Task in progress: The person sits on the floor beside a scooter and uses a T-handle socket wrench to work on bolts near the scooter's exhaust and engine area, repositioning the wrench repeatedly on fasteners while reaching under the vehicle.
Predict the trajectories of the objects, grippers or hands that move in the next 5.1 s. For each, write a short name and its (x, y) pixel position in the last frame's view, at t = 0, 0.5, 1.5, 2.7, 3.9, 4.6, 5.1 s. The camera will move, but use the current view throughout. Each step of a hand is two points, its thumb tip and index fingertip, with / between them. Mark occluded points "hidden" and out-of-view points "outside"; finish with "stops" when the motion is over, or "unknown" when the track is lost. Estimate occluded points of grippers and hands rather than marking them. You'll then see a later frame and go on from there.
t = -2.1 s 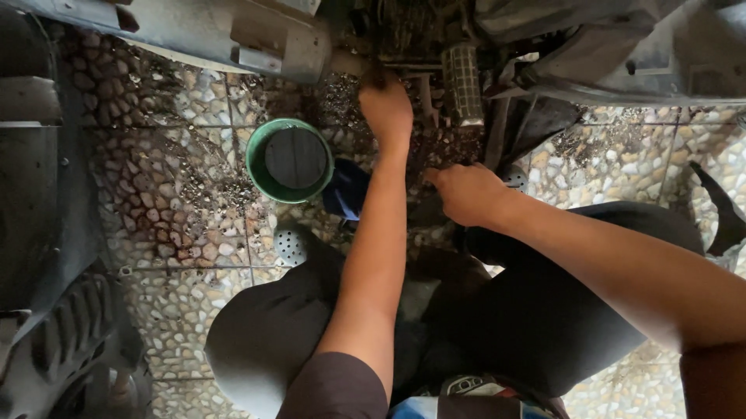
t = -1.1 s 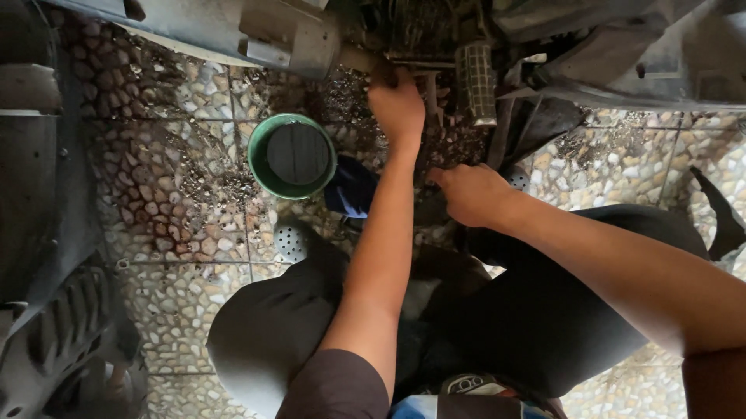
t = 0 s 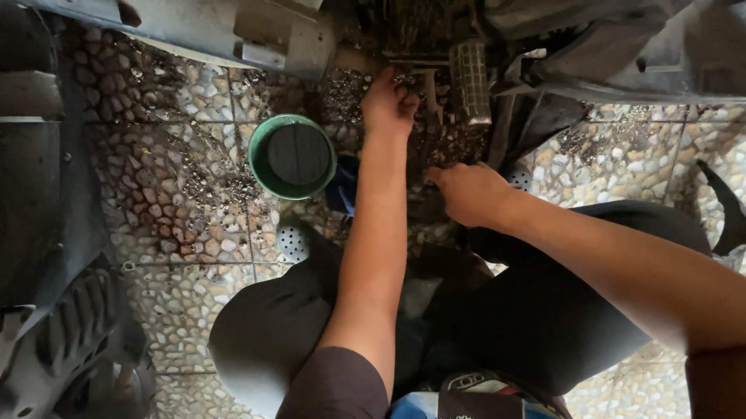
metal T-handle socket wrench: hidden hidden hidden hidden hidden (499, 185) (475, 165)
left hand: (388, 70)/(393, 67) (390, 69)/(395, 77) (386, 71)/(391, 76) (388, 72)/(392, 76) (396, 72)/(400, 82) (388, 74)/(394, 76) (360, 51)/(369, 43)
right hand: (460, 201)/(429, 171) (454, 200)/(431, 177) (458, 203)/(432, 175) (452, 203)/(427, 181) (457, 196)/(431, 169) (440, 199)/(423, 182) (429, 209)/(422, 202)

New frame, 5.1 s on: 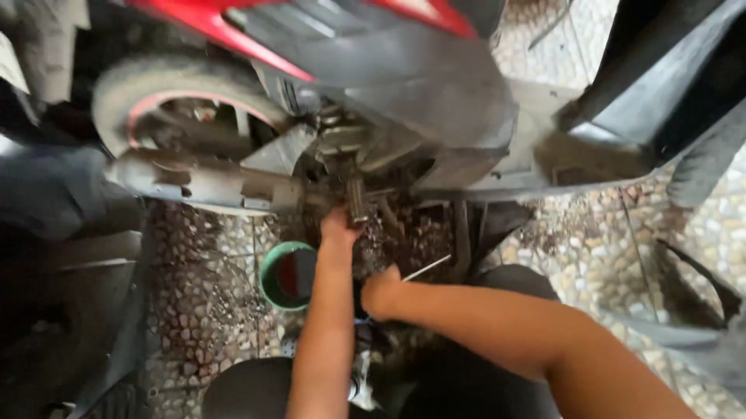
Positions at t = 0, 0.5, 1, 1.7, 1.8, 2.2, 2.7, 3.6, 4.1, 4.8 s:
metal T-handle socket wrench: (417, 272) (422, 279) (425, 287) (419, 275) (418, 271) stops
left hand: (346, 200)/(352, 195) (342, 198)/(341, 190) (337, 199)/(335, 201) (342, 203)/(340, 206) (341, 205)/(341, 212) (335, 195)/(339, 196) (333, 199)/(341, 197) stops
right hand: (379, 307)/(377, 303) (386, 314)/(379, 308) (390, 319)/(378, 310) (388, 313)/(378, 303) (388, 311)/(381, 300) (395, 300)/(386, 294) (388, 302)/(381, 292) (386, 298)/(380, 292) (387, 299)/(371, 289) (387, 297)/(373, 290)

